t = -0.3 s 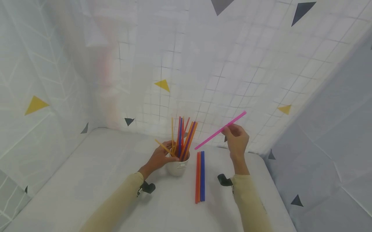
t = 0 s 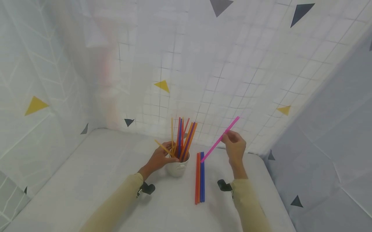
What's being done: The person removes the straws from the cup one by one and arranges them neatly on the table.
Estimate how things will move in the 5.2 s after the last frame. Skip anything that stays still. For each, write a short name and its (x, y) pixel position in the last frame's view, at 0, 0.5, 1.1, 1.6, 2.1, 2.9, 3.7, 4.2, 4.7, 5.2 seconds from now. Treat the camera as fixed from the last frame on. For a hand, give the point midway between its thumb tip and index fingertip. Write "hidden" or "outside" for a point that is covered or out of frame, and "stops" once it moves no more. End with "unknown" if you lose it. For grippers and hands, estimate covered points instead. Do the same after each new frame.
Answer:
pink straw: (220, 139) (217, 150) (214, 161) (211, 170) (210, 173) (208, 176) stops
right hand: (229, 132) (226, 140) (220, 149) (216, 157) (215, 162) (213, 165) stops

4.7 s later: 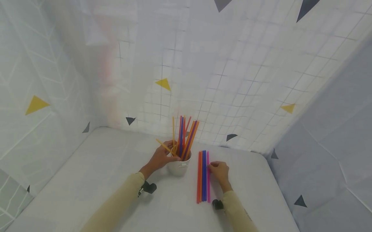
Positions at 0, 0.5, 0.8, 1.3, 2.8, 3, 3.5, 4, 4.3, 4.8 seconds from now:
right hand: (214, 165) (214, 164) (215, 160) (213, 151) (195, 146) (195, 146) (193, 146) (194, 146) (194, 144) (198, 139)

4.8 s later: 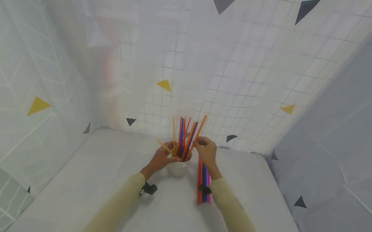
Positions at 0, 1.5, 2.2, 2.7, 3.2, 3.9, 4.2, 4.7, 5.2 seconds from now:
orange straw: (196, 138) (216, 143) (215, 159) (214, 170) (213, 174) (212, 175) stops
right hand: (198, 140) (220, 140) (219, 155) (219, 165) (217, 169) stops

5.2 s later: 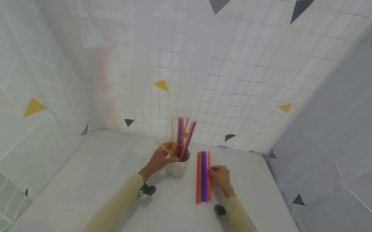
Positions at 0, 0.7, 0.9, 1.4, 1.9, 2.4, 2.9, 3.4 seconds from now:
right hand: (213, 169) (214, 151) (211, 147) (199, 140) (193, 140) stops

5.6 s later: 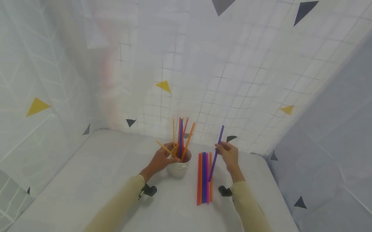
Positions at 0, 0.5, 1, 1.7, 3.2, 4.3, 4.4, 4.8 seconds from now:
purple straw: (216, 153) (216, 164) (216, 172) (214, 176) stops
right hand: (221, 144) (221, 155) (220, 161) (218, 165) (217, 168) (217, 154) (215, 152) (208, 144)

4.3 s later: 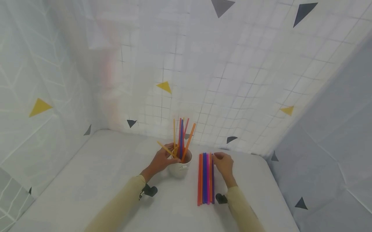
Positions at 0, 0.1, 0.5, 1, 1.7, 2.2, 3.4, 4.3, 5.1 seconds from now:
orange straw: (189, 142) (189, 142) (189, 142) (189, 142) (189, 143) (189, 143) (194, 138) (218, 142) (219, 168)
right hand: (217, 154) (216, 152) (208, 144) (199, 140) (192, 142) (192, 142) (199, 132) (224, 133) (223, 156)

